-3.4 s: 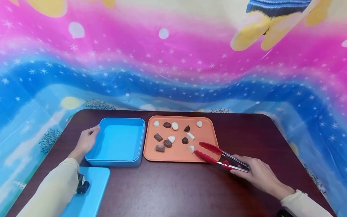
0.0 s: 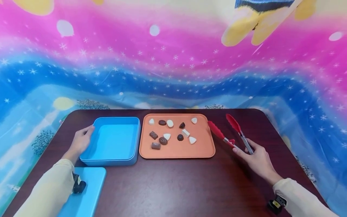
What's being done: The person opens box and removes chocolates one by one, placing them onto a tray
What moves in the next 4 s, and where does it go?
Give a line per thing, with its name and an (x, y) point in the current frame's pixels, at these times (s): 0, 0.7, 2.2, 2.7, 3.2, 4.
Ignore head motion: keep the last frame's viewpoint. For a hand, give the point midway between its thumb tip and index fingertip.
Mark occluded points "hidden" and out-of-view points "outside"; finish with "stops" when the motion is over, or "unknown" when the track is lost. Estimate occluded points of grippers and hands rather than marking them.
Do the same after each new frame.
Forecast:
right hand: (241, 145) (242, 145) (244, 152) (244, 154) (244, 155) unknown

